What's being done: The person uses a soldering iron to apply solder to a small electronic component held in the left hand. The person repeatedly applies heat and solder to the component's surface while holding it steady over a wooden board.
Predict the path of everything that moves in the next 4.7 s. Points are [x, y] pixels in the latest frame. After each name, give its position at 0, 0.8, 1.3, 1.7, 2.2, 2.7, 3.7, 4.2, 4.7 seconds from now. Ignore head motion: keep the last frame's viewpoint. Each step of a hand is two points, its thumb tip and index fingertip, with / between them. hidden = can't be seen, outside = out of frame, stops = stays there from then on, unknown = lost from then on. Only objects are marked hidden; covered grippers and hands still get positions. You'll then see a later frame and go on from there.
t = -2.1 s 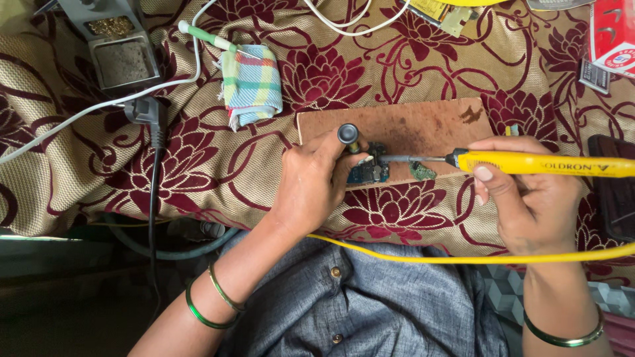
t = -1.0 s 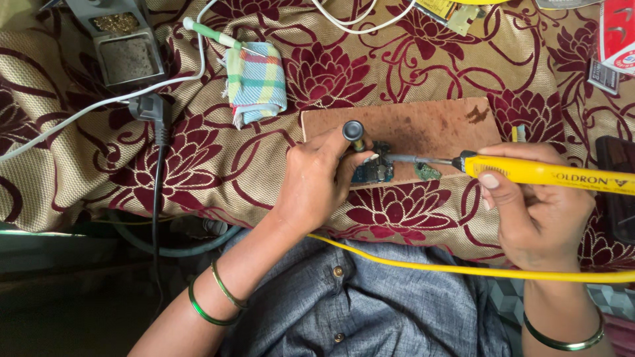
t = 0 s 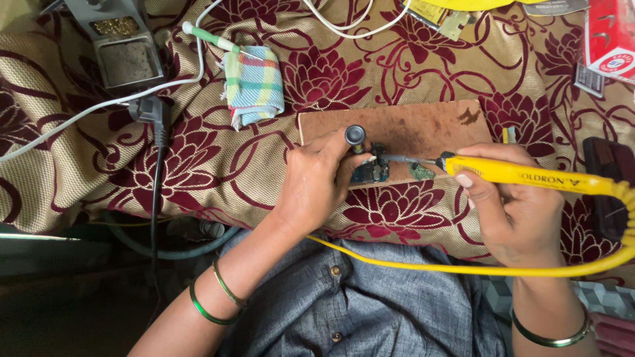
yellow soldering iron: [496, 172] [489, 127] [456, 84] [445, 84] [458, 93] [478, 96] [472, 96] [451, 99] [458, 103]
right hand: [464, 173]/[466, 155] [452, 126]/[452, 123] [426, 106]/[436, 100] [411, 110]/[422, 108] [420, 108]/[434, 115] [443, 107]/[447, 114] [429, 124]/[438, 114] [415, 127]/[438, 127] [428, 133]/[428, 120]

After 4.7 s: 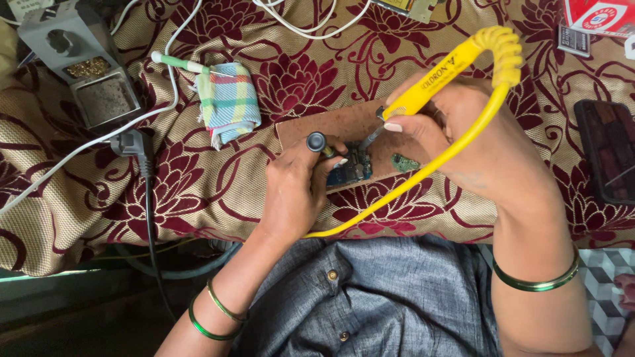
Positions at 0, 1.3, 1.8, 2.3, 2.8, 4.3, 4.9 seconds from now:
yellow soldering iron: [423, 90] [433, 109] [425, 100] [436, 106] [437, 90] [414, 101] [438, 99]
right hand: [397, 125]/[397, 111] [395, 133]/[411, 127] [389, 121]/[413, 125] [406, 135]/[401, 127] [396, 115]/[418, 114] [386, 130]/[399, 124] [403, 122]/[414, 113]

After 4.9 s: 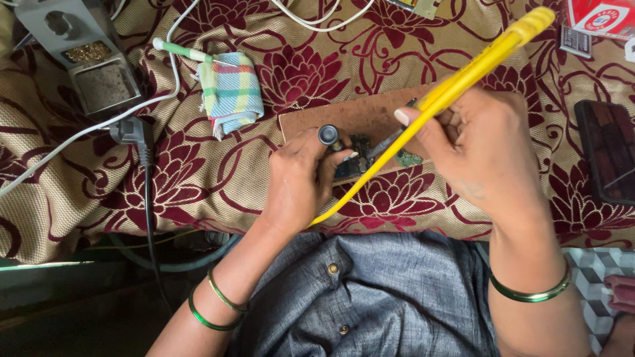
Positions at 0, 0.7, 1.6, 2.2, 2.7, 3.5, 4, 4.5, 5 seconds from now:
yellow soldering iron: [446, 92] [447, 109] [466, 111] [482, 137] [465, 129] [591, 102] [575, 95] [569, 101] [550, 130]
right hand: [410, 115]/[421, 106] [403, 133]/[425, 133] [413, 134]/[428, 139] [428, 141]/[443, 149] [410, 155]/[427, 153] [559, 101]/[576, 92] [538, 91]/[557, 89] [533, 98]/[550, 99] [531, 127]/[540, 125]

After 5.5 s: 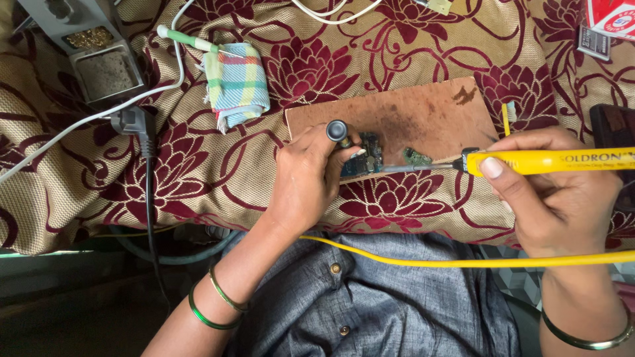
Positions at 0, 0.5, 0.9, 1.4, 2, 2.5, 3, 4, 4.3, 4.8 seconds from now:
yellow soldering iron: [524, 162] [517, 162] [516, 165] [518, 172] [515, 175] [524, 170] [515, 172] [504, 163] [512, 165] [510, 169]
right hand: [490, 160]/[501, 150] [482, 160]/[495, 151] [477, 165]/[491, 152] [467, 174]/[481, 164] [465, 175]/[475, 163] [478, 167]/[489, 155] [471, 170]/[480, 161] [460, 165]/[469, 160] [468, 164]/[475, 150] [467, 169]/[476, 154]

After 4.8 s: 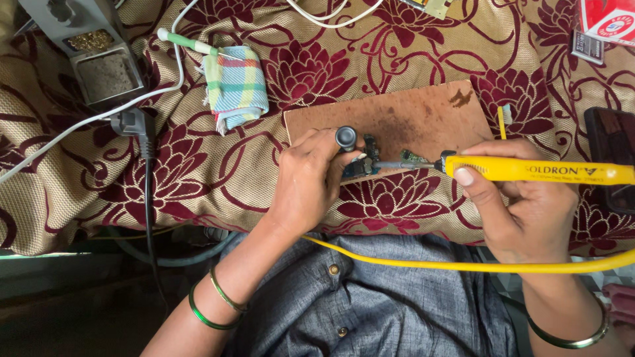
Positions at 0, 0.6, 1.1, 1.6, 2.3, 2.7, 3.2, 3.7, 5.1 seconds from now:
yellow soldering iron: [506, 170] [504, 164] [512, 163] [507, 162] [504, 162] [502, 165] [501, 165] [502, 166] [499, 155]
small screwdriver with round grey cap: [347, 144] [338, 136] [339, 138] [345, 142] [345, 147] [348, 151] [357, 158] stops
left hand: [352, 155]/[354, 141] [344, 150]/[352, 136] [347, 149]/[351, 139] [353, 151]/[355, 140] [357, 156]/[363, 144] [361, 159]/[365, 147] [361, 166]/[365, 155] stops
right hand: [464, 169]/[472, 155] [465, 170]/[465, 153] [472, 162]/[479, 148] [467, 166]/[472, 148] [463, 166]/[467, 153] [461, 168]/[466, 154] [458, 169]/[461, 158] [462, 166]/[468, 154] [455, 160]/[467, 156]

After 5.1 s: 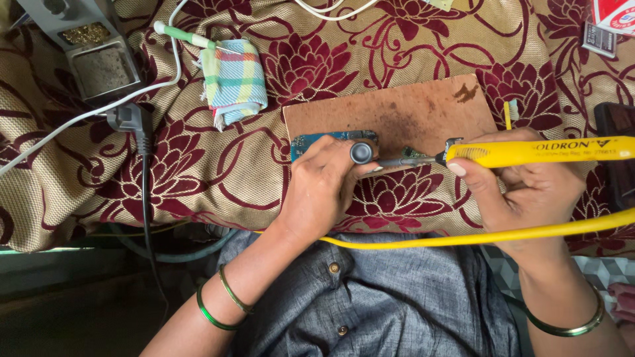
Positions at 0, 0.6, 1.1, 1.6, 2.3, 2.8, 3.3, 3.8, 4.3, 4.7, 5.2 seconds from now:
yellow soldering iron: [506, 154] [519, 159] [515, 157] [515, 162] [510, 162] [508, 162] [504, 155] [510, 167] [519, 160] [511, 157] [508, 157]
small screwdriver with round grey cap: [362, 156] [351, 143] [355, 145] [351, 150] [342, 135] stops
left hand: [369, 164]/[365, 150] [363, 154]/[364, 144] [365, 157]/[363, 146] [367, 158]/[362, 148] [355, 149]/[346, 138] stops
right hand: [461, 158]/[472, 154] [482, 157]/[488, 148] [477, 163]/[485, 151] [473, 167]/[476, 154] [467, 162]/[472, 149] [464, 165]/[472, 150] [460, 159]/[468, 153] [468, 177]/[466, 153] [477, 160]/[485, 138] [472, 159]/[478, 141] [466, 159]/[470, 142]

